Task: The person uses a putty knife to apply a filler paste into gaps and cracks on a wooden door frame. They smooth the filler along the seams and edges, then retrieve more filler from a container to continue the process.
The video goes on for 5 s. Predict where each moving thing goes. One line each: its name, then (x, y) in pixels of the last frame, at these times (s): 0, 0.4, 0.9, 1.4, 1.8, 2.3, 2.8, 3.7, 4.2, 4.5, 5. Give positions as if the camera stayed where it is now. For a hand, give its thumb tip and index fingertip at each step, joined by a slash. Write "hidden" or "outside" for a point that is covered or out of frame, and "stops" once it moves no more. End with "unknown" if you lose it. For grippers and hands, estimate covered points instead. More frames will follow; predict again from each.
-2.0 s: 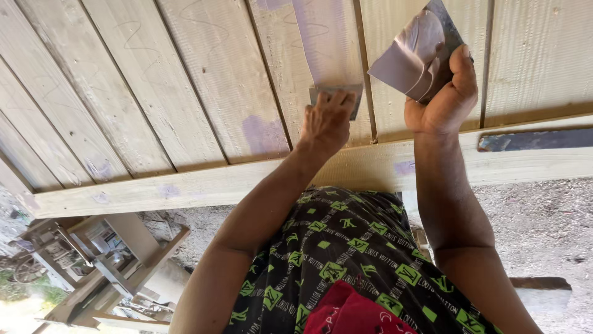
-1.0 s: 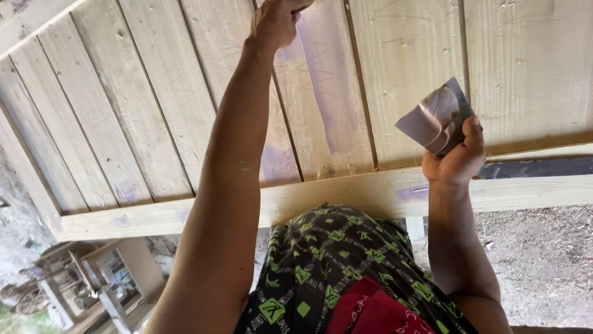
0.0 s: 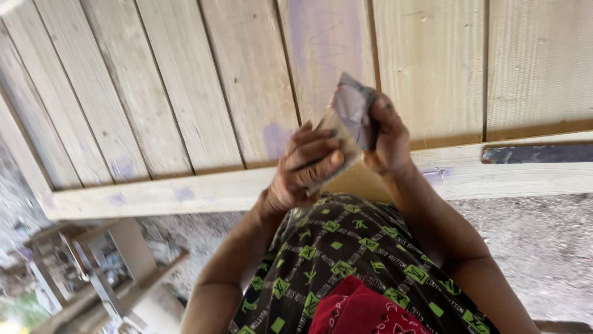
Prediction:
small metal putty scraper: (335, 148) (291, 132) (247, 133) (216, 99) outside outside outside outside outside outside (245, 47)
wide metal scraper loaded with filler: (355, 111) (372, 130) (332, 126) (279, 99) (312, 21) (307, 29) (299, 40) (321, 58) (300, 45) (290, 40) (266, 28)
left hand: (332, 173)/(339, 155) (298, 145)/(304, 137) (247, 146)/(257, 133) (218, 121)/(227, 109) outside unknown
right hand: (381, 97)/(352, 97) (394, 99)/(362, 111) (344, 101)/(319, 102) (282, 59)/(267, 64) (332, 10)/outside (330, 13)/(316, 10) (323, 21)/(311, 14) (343, 39)/(330, 32) (324, 22)/(311, 19) (312, 20)/(301, 15) (288, 24)/(278, 18)

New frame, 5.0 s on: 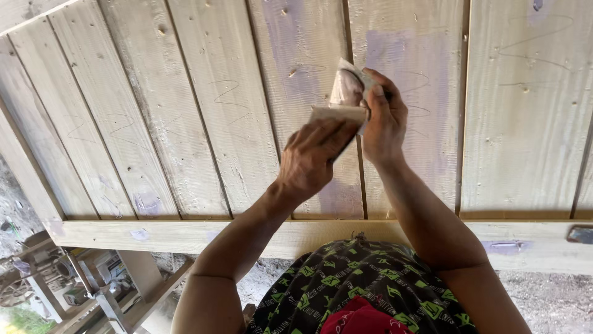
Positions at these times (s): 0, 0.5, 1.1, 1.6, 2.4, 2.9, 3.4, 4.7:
small metal putty scraper: (339, 123) (293, 16) (310, 151) (326, 158) (384, 184) outside hidden (434, 100)
wide metal scraper loaded with filler: (350, 91) (412, 95) (427, 134) (470, 180) (432, 188) (529, 123) (475, 127) (513, 98)
left hand: (338, 136)/(353, 128) (280, 31)/(297, 15) (307, 165)/(321, 156) (288, 16)/(303, 7) (376, 193)/(401, 206) outside outside (420, 113)/(456, 107)
right hand: (379, 91)/(365, 80) (462, 83)/(447, 64) (469, 129)/(445, 107) (512, 181)/(489, 154) (451, 160)/(418, 163) (560, 121)/(556, 111) (507, 122)/(499, 116) (550, 99)/(540, 84)

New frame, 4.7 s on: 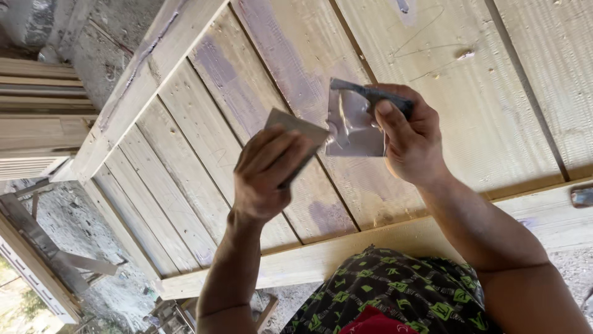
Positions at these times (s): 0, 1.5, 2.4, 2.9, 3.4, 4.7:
small metal putty scraper: (296, 141) (445, 55) (323, 323) outside outside outside
wide metal scraper loaded with filler: (359, 118) (471, 187) (335, 286) outside outside outside
left hand: (300, 151)/(307, 142) (432, 77)/(447, 53) (339, 332)/(331, 321) outside outside outside
right hand: (387, 109)/(375, 100) (507, 194)/(500, 173) (349, 269)/(335, 257) outside outside unknown

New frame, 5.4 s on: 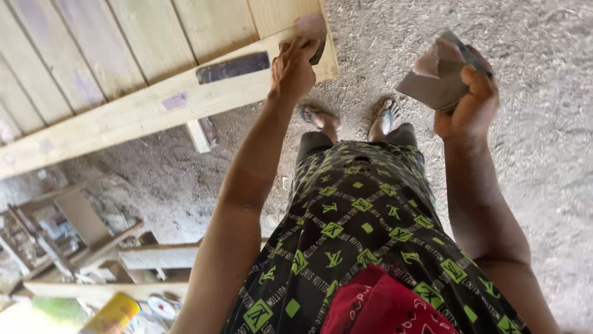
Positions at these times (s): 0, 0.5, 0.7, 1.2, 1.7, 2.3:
small metal putty scraper: (309, 48) (296, 51) (305, 78) (315, 31) (306, 73) outside
wide metal scraper loaded with filler: (439, 74) (463, 82) (469, 77) (474, 30) outside outside
left hand: (300, 63)/(318, 40) (288, 67)/(300, 47) (293, 93)/(307, 71) (308, 45)/(326, 21) (317, 84)/(329, 68) outside
right hand: (467, 71)/(453, 44) (492, 79)/(477, 51) (500, 72)/(487, 46) (509, 15)/outside outside outside

